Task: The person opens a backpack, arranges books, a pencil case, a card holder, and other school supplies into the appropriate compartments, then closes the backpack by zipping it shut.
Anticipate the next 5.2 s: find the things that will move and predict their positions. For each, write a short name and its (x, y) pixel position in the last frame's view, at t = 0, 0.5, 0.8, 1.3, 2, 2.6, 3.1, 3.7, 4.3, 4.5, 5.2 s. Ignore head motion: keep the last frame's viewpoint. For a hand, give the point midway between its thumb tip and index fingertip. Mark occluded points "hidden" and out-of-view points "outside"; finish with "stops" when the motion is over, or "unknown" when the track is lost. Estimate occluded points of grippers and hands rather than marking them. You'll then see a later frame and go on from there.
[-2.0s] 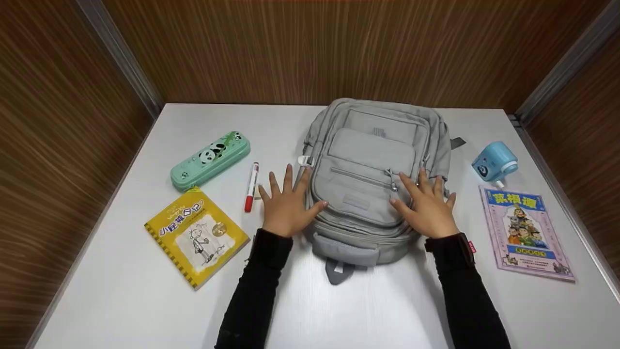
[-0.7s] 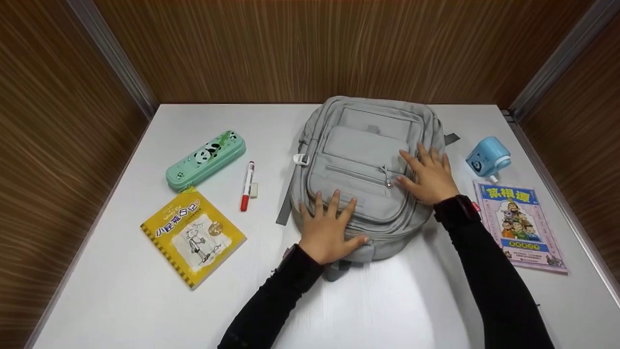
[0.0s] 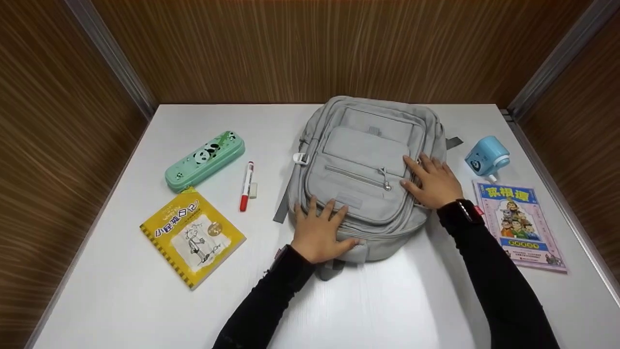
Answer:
left hand: (357, 220) (342, 217) (332, 215) (363, 238) (349, 234) (333, 233) (330, 231) unknown
right hand: (410, 168) (408, 178) (405, 182) (413, 163) (413, 172) (411, 182) (425, 188) (422, 229) stops

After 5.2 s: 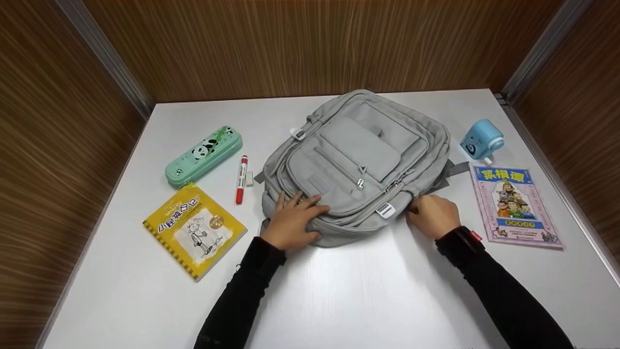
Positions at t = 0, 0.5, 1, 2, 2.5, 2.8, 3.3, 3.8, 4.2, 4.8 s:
left hand: (330, 219) (317, 216) (317, 215) (333, 214) (348, 215) (332, 221) (315, 214) (324, 220) (329, 220) (349, 220)
right hand: (418, 214) (425, 217) (413, 221) (377, 232) (365, 232) (378, 229) (387, 233) (379, 231) (370, 230) (365, 229)

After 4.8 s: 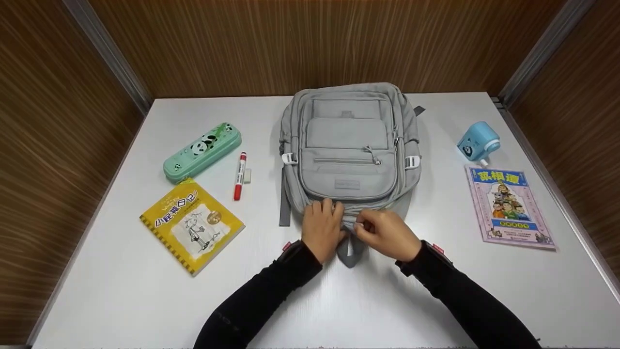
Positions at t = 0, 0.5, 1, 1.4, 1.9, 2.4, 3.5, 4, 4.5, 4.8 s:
left hand: (347, 218) (355, 216) (331, 216) (328, 216) (334, 217) (349, 219) (295, 180) (296, 179) (302, 185) (307, 186)
right hand: (363, 227) (364, 230) (384, 222) (374, 226) (376, 223) (361, 229) (386, 227) (386, 226) (379, 232) (375, 234)

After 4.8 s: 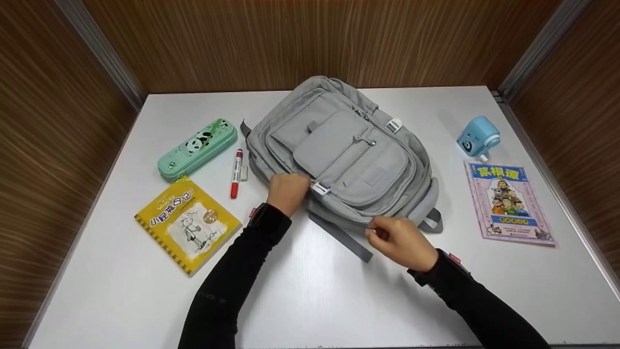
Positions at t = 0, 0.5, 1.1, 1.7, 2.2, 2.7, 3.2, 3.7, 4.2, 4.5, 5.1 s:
left hand: (304, 183) (322, 191) (330, 199) (334, 196) (337, 203) (331, 204) (319, 193) (300, 183) (345, 195) (339, 203) (305, 189)
right hand: (373, 232) (358, 224) (340, 222) (321, 222) (359, 200) (406, 175) (402, 188) (388, 202) (406, 170) (407, 177) (397, 197)

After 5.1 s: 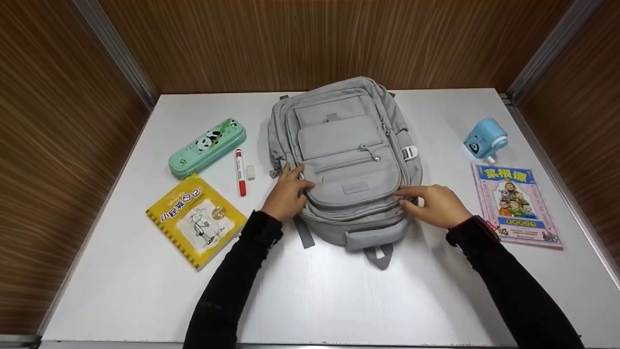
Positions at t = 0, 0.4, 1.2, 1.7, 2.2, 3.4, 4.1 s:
yellow book: (198, 221) (198, 221) (198, 221) (198, 221) (195, 216) (184, 210) (312, 229)
left hand: (312, 187) (303, 180) (278, 175) (207, 210) (212, 215) (171, 214) (290, 217)
right hand: (403, 196) (390, 206) (358, 225) (361, 212) (370, 181) (381, 137) (385, 134)

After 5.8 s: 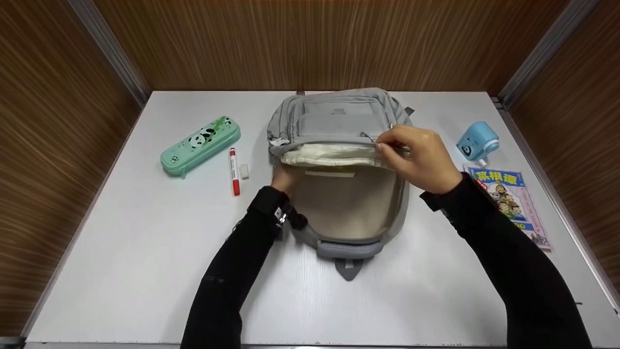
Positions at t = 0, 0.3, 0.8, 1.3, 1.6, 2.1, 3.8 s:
pink book: (508, 206) (508, 206) (508, 206) (508, 206) (508, 206) (508, 206) (489, 199)
left hand: (312, 147) (322, 163) (357, 185) (344, 159) (343, 157) (339, 151) (337, 133)
right hand: (383, 145) (382, 144) (378, 151) (377, 158) (389, 157) (483, 156) (528, 201)

